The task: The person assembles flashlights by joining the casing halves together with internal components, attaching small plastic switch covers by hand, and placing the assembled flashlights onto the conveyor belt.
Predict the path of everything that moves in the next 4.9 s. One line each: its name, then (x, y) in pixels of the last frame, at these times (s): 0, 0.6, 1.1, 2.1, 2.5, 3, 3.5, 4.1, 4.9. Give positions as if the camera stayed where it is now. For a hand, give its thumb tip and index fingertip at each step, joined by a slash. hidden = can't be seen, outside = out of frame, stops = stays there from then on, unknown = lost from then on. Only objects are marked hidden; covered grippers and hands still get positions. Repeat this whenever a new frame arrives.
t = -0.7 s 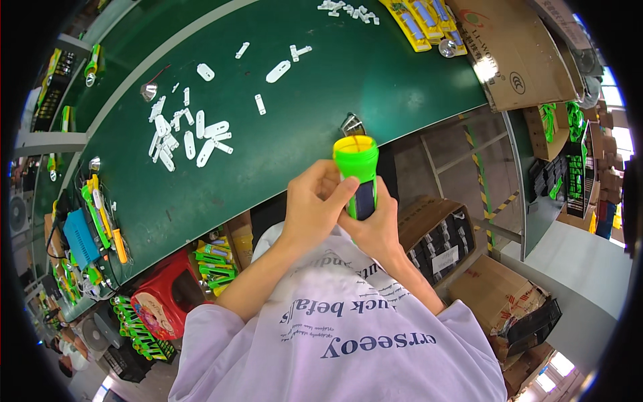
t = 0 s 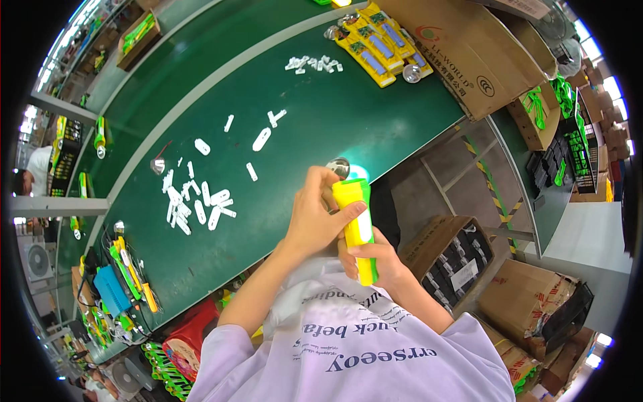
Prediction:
green and yellow flashlight: (358, 229) (405, 215) (415, 219) (389, 224) (384, 227) (371, 229) (362, 230) (232, 159) (125, 101)
left hand: (358, 202)/(339, 195) (303, 76)/(299, 68) (337, 103)/(334, 105) (388, 209)/(395, 203) (380, 207)/(388, 204) (362, 208)/(376, 203) (343, 203)/(356, 201) (233, 201)/(208, 178) (120, 105)/(103, 116)
right hand: (348, 251)/(341, 235) (403, 233)/(380, 218) (402, 249)/(386, 224) (360, 254)/(360, 230) (358, 248)/(356, 240) (351, 252)/(346, 237) (344, 253)/(341, 240) (329, 169)/(313, 136) (350, 155)/(357, 122)

